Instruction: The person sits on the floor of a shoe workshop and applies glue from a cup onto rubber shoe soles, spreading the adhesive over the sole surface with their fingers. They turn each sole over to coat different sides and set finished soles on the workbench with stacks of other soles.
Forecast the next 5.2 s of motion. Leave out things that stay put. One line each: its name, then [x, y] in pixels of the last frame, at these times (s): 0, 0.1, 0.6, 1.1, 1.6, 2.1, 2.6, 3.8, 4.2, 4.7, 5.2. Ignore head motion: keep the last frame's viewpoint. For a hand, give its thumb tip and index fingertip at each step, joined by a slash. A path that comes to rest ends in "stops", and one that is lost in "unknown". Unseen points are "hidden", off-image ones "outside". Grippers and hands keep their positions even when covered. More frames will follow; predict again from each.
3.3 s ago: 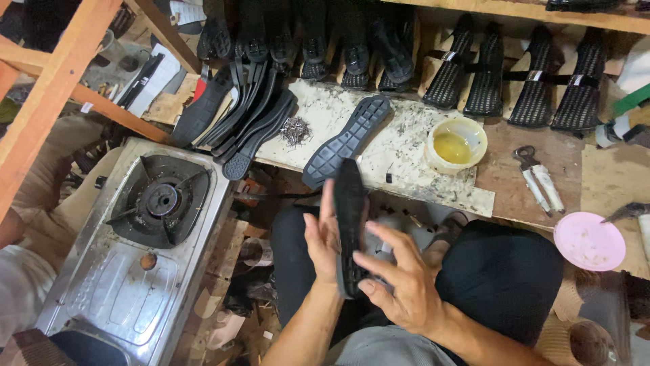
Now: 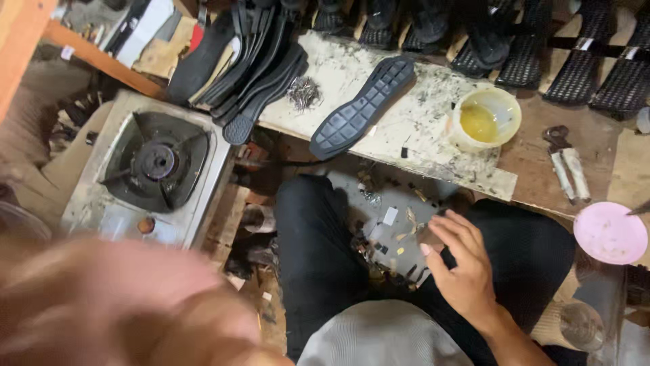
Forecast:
black rubber shoe sole: [363, 108] [363, 108] [363, 108] [363, 108] [364, 103] [364, 103] [321, 176] [376, 229] [383, 240] [381, 206] [389, 212]
left hand: outside [370, 260]/[370, 190] [539, 365]/[573, 342] [522, 337]/[546, 318] [399, 258]/[412, 249] [378, 221]/[380, 215] [352, 215]/[317, 179] [381, 206]/[393, 188] [392, 226]/[406, 210] [376, 186]/[383, 176] [384, 232]/[398, 209]
right hand: [425, 249]/[431, 226] [415, 250]/[414, 224] [336, 251]/[333, 225] [337, 240]/[336, 215] [325, 144]/[321, 111] [338, 137]/[316, 107] [332, 180]/[313, 146] [432, 230]/[424, 202] [448, 206]/[427, 194] [406, 244]/[410, 210] [425, 219]/[400, 198]

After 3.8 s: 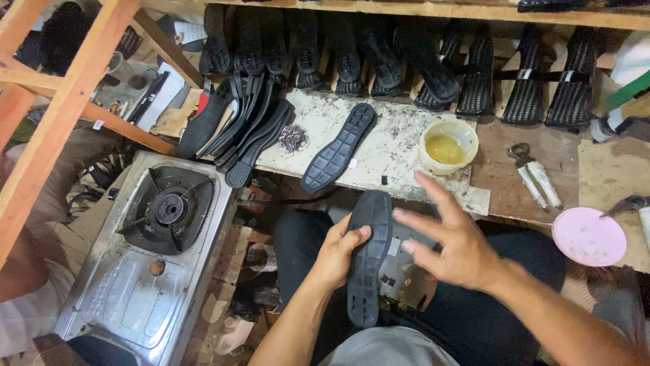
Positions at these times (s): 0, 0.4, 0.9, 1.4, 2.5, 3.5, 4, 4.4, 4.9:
black rubber shoe sole: [368, 256] [375, 266] [370, 232] [378, 238] [357, 202] [376, 252] [374, 254] [383, 260] [382, 247]
left hand: [367, 231]/[377, 214] [378, 249]/[391, 234] [359, 212]/[367, 203] [372, 256]/[383, 233] [368, 218]/[362, 194] [380, 267]/[387, 244] [376, 266]/[386, 234] [382, 276]/[396, 241] [378, 270]/[388, 221]
right hand: [415, 249]/[402, 222] [427, 225]/[402, 214] [394, 266]/[393, 232] [409, 240]/[380, 221] [405, 251]/[382, 248] [417, 184]/[433, 149] [444, 192]/[445, 192] [428, 227]/[403, 210] [418, 251]/[397, 252]

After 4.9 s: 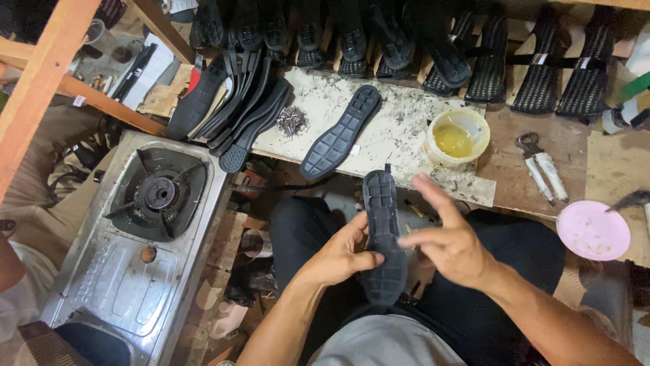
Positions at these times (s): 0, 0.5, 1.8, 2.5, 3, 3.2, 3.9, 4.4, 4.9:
black rubber shoe sole: [383, 237] [369, 214] [361, 193] [360, 246] [374, 247] [368, 243] [357, 211] [369, 177] [499, 42]
left hand: [379, 261]/[391, 211] [371, 234]/[368, 195] [379, 253]/[370, 202] [307, 230]/[359, 202] [309, 226]/[374, 200] [304, 221]/[371, 197] [298, 191]/[347, 162] [309, 213]/[330, 172] [304, 226]/[328, 201]
right hand: [421, 242]/[400, 243] [401, 252]/[396, 220] [405, 226]/[409, 178] [430, 174]/[449, 150] [415, 240]/[398, 223] [391, 264]/[381, 245] [368, 286]/[363, 259] [401, 227]/[401, 187] [487, 61]/[511, 17]

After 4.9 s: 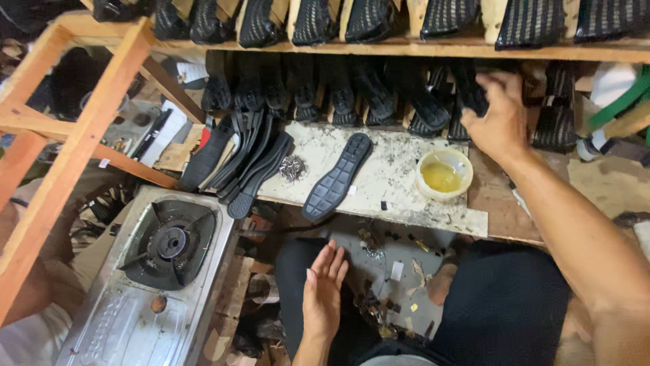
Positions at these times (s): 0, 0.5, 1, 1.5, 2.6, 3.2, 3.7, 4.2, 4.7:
black rubber shoe sole: [469, 89] [456, 98] stops
black rubber shoe sole: [337, 178] [337, 178] [339, 173] [333, 202] [375, 293] [377, 259] [385, 260] [377, 259] [372, 240]
left hand: [307, 266]/[329, 240] [315, 230]/[305, 212] [325, 206]/[308, 188] [318, 215]/[312, 205] [373, 272]/[385, 249] [367, 239]/[371, 230] [383, 278]/[392, 251] [372, 265]/[382, 249] [376, 258]/[377, 232]
right hand: [460, 106]/[474, 70] [475, 159]/[475, 130] [472, 190]/[470, 162] [424, 213]/[438, 187] [423, 255]/[397, 241] [399, 280]/[395, 248] [411, 265]/[389, 239] [413, 272]/[399, 276] [415, 267]/[391, 258]

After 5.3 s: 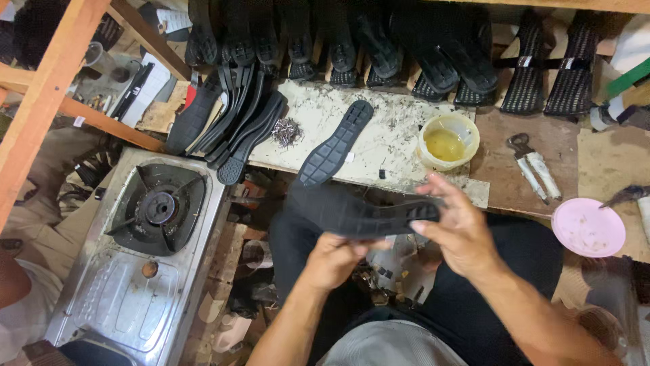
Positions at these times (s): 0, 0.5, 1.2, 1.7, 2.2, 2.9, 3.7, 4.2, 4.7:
black rubber shoe sole: [364, 215] [383, 244] [385, 245] [392, 254] [388, 250] [370, 232] [376, 226] [373, 208] [366, 212]
left hand: [363, 248]/[376, 224] [391, 263]/[396, 236] [385, 262]/[394, 220] [389, 275]/[403, 240] [390, 266]/[401, 226] [375, 260]/[372, 215] [377, 258]/[381, 207] [378, 235]/[370, 187] [383, 264]/[382, 222]
right hand: [417, 224]/[427, 173] [411, 182]/[422, 147] [421, 236]/[407, 215] [432, 226]/[407, 210] [420, 229]/[392, 222] [439, 172]/[448, 155] [422, 235]/[401, 230] [415, 230]/[395, 223] [413, 228]/[412, 173]

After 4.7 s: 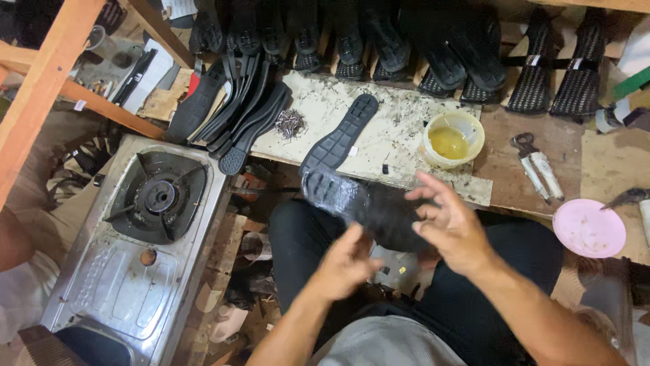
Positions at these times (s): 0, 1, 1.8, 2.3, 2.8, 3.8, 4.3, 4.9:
black rubber shoe sole: [368, 208] [357, 251] [362, 257] [361, 245] [370, 204] [518, 76] hidden hidden
left hand: [383, 261]/[383, 219] [302, 231]/[361, 198] [307, 224]/[380, 200] [308, 215]/[371, 190] [318, 219]/[331, 173] unknown
right hand: [415, 226]/[416, 170] [412, 226]/[407, 204] [382, 257]/[376, 236] [377, 251]/[376, 224] [384, 252]/[389, 207] [491, 99]/[509, 62] [503, 163]/[517, 167] [520, 184]/[522, 160]

